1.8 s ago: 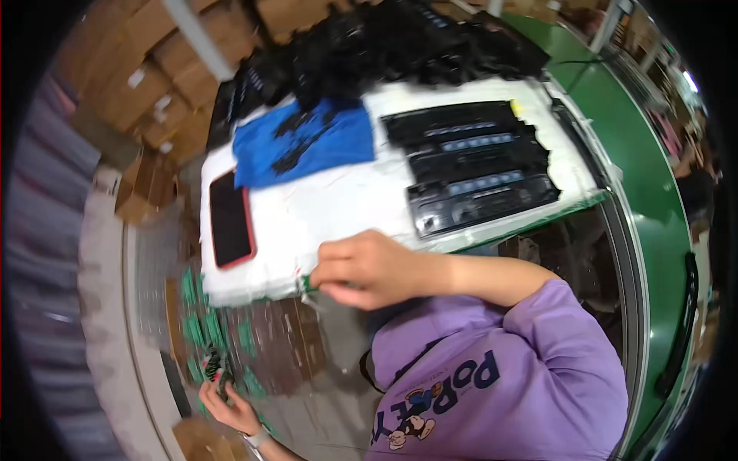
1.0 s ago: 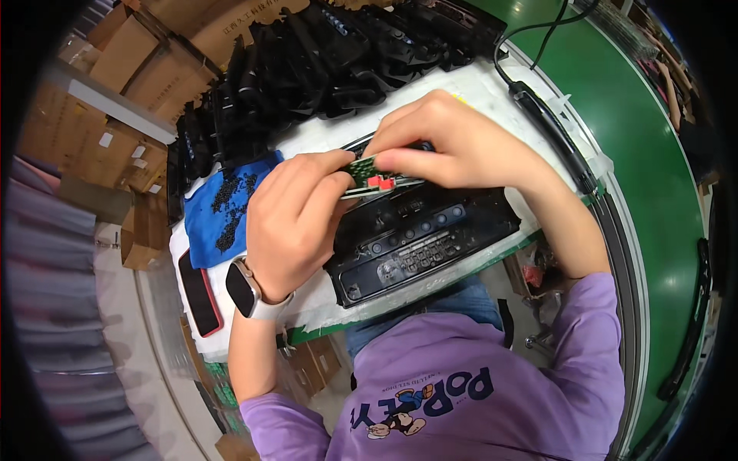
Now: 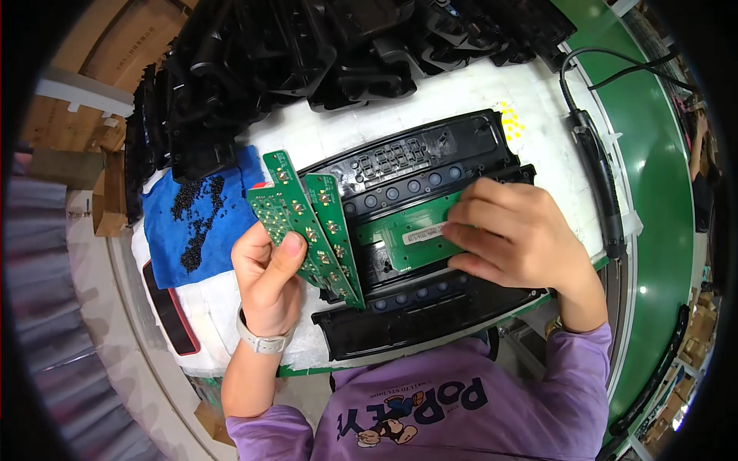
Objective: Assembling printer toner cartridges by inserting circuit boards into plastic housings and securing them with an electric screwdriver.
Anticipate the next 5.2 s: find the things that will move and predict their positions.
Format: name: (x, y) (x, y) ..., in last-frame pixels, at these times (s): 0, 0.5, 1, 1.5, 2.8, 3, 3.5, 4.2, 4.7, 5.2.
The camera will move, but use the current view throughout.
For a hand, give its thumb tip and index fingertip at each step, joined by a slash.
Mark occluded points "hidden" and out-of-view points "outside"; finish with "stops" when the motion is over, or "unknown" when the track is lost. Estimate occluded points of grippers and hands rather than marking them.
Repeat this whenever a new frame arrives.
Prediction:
green circuit board: (332, 234) (326, 228) (310, 228) (310, 245) (394, 179) (394, 182) (402, 168) stops
green circuit board: (288, 216) (284, 219) (274, 219) (197, 191) (287, 226) (289, 228) (332, 293) (440, 294) (417, 302) (420, 302)
left hand: (287, 235)/(302, 213) (280, 233)/(296, 207) (247, 239)/(255, 196) (209, 229)/(219, 206) (268, 223)/(271, 224) (274, 229)/(272, 226) (330, 297)/(302, 294) (447, 335)/(475, 316) (434, 337)/(454, 314) (439, 333)/(456, 313)
right hand: (469, 257)/(469, 239) (466, 255)/(465, 231) (366, 257)/(348, 226) (301, 240)/(284, 220) (413, 151)/(411, 118) (413, 163)/(414, 132) (352, 255)/(328, 233) (515, 168)/(502, 158) (493, 197)/(489, 191) (486, 195)/(483, 190)

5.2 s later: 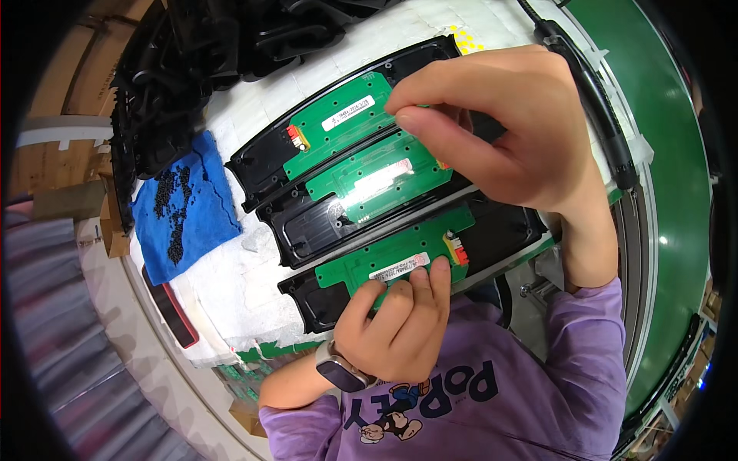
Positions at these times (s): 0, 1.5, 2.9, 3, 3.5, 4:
green circuit board: (398, 260) (403, 255) (397, 236) stops
black electric screwdriver: (602, 115) (602, 115) (572, 69) (575, 70) (616, 98) hidden
left hand: (418, 293)/(434, 266) (424, 289)/(438, 257) (175, 216)/(165, 210) (188, 205)/(179, 199) (172, 202)/(170, 204) (158, 163)/(169, 143)
right hand: (421, 112)/(413, 105) (425, 128)/(418, 121) (580, 87)/(592, 58) (578, 87)/(592, 55) (601, 75)/(601, 78) unknown

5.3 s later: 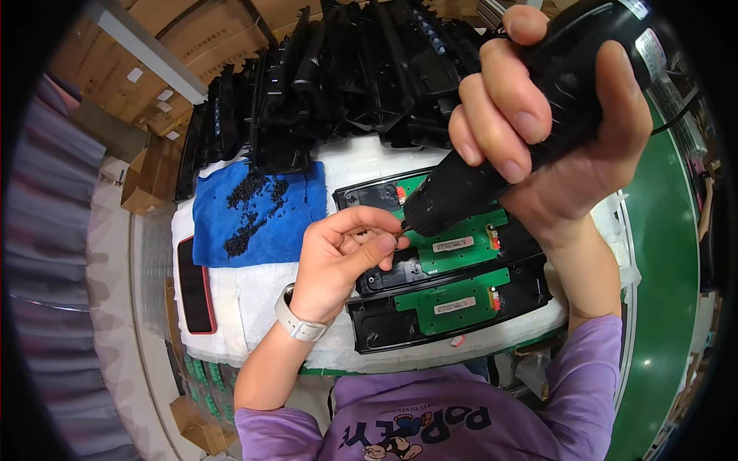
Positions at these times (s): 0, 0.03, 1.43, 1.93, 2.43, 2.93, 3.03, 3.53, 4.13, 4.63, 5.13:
black electric screwdriver: (542, 109) (541, 109) (462, 76) (400, 69) (520, 87) (508, 101) (507, 102) (522, 114) (492, 73) (475, 70) (576, 136)
left hand: (391, 238)/(398, 222) (392, 238)/(399, 222) (354, 201)/(356, 189) (360, 199)/(363, 188) (363, 203)/(370, 191) (378, 222)/(382, 204) (378, 221)/(379, 204) (372, 230)/(379, 215) (320, 191)/(339, 181) (330, 192)/(346, 197) (372, 222)/(377, 218)
right hand: (557, 92)/(438, 49) (549, 88)/(435, 48) (399, 86)/(395, 76) (346, 116)/(362, 109) (516, 12)/(461, 13) (534, 21)/(486, 3) (530, 22)/(485, 6) (550, 23)/(507, 8) (438, 63)/(440, 79) (407, 93)/(425, 109) (630, 64)/(534, 10)

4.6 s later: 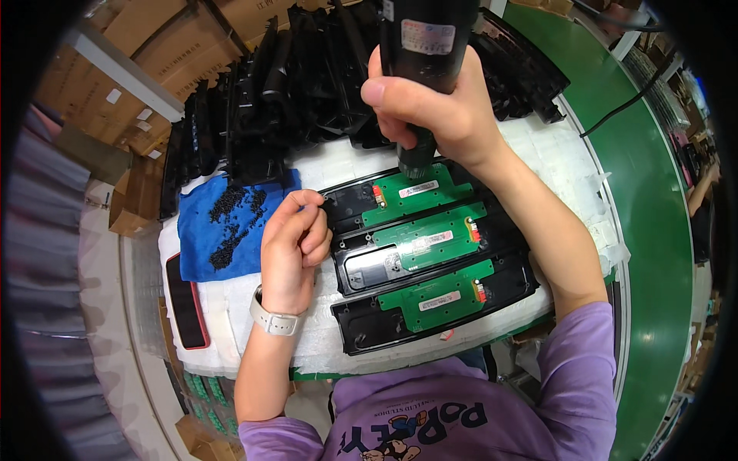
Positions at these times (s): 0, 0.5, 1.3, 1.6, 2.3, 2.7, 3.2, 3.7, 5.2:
black electric screwdriver: (422, 63) (512, 102) (500, 110) (457, 81) (421, 94) (492, 107) (476, 112) (474, 98) (497, 103)
left hand: (306, 199)/(322, 202) (348, 224)/(352, 220) (385, 254)/(388, 239) (334, 211)/(344, 216) (330, 206)/(331, 196) (350, 219)/(352, 205) (360, 241)/(360, 222) (308, 214)/(298, 195) (339, 210)/(350, 195)
right hand: (365, 94)/(385, 108) (581, 32)/outside (540, 34)/(453, 11) (398, 89)/(381, 83) (353, 145)/(370, 148) (504, 26)/(418, 28) (516, 25)/(444, 13) (408, 153)/(390, 126) (507, 98)/(427, 83)

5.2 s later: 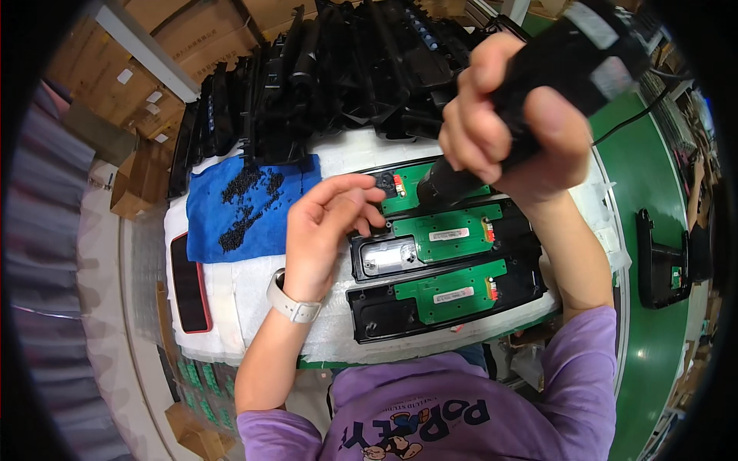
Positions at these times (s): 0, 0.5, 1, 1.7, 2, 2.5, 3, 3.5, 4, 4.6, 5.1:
black electric screwdriver: (536, 98) (554, 119) (554, 120) (526, 93) (513, 102) (482, 127) (547, 151) (541, 136) (542, 134) (558, 131) (532, 108)
left hand: (361, 195)/(372, 182) (404, 232)/(408, 225) (401, 231)/(404, 222) (375, 209)/(372, 195) (380, 217)/(380, 206) (379, 213)/(378, 205) (344, 179)/(398, 179) (392, 216)/(399, 212) (402, 223)/(407, 219) (397, 225)/(402, 216) (394, 241)/(402, 201)
right hand: (548, 94)/(473, 74) (652, 115)/(543, 53) (638, 99)/(532, 42) (471, 138)/(443, 104) (446, 155)/(436, 126) (411, 195)/(416, 170) (611, 163)/(499, 97) (641, 108)/(565, 55) (641, 103)/(564, 54) (634, 102)/(544, 49) (556, 45)/(499, 44)

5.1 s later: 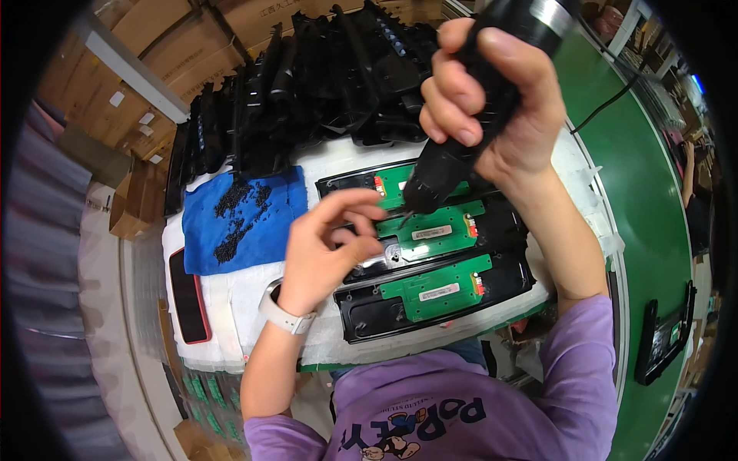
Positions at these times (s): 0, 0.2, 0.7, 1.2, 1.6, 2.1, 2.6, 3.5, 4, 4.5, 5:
black electric screwdriver: (484, 98) (473, 68) (459, 74) (492, 69) (526, 99) (531, 115) (522, 113) (513, 85) (472, 61) (463, 66) (528, 99)
left hand: (376, 242)/(380, 203) (286, 195)/(270, 191) (263, 199)/(254, 201) (277, 186)/(290, 191) (364, 217)/(373, 222) (371, 225)/(387, 224) (367, 218)/(384, 219) (374, 234)/(380, 227) (312, 191)/(320, 186) (330, 175)/(336, 167) (371, 222)/(379, 207)
right hand: (501, 33)/(446, 42) (440, 81)/(429, 87) (416, 107)/(422, 114) (438, 103)/(426, 99) (572, 71)/(488, 45) (609, 75)/(481, 30) (546, 103)/(453, 71) (522, 33)/(467, 30) (433, 61)/(437, 73) (420, 82)/(427, 89) (588, 52)/(512, 27)

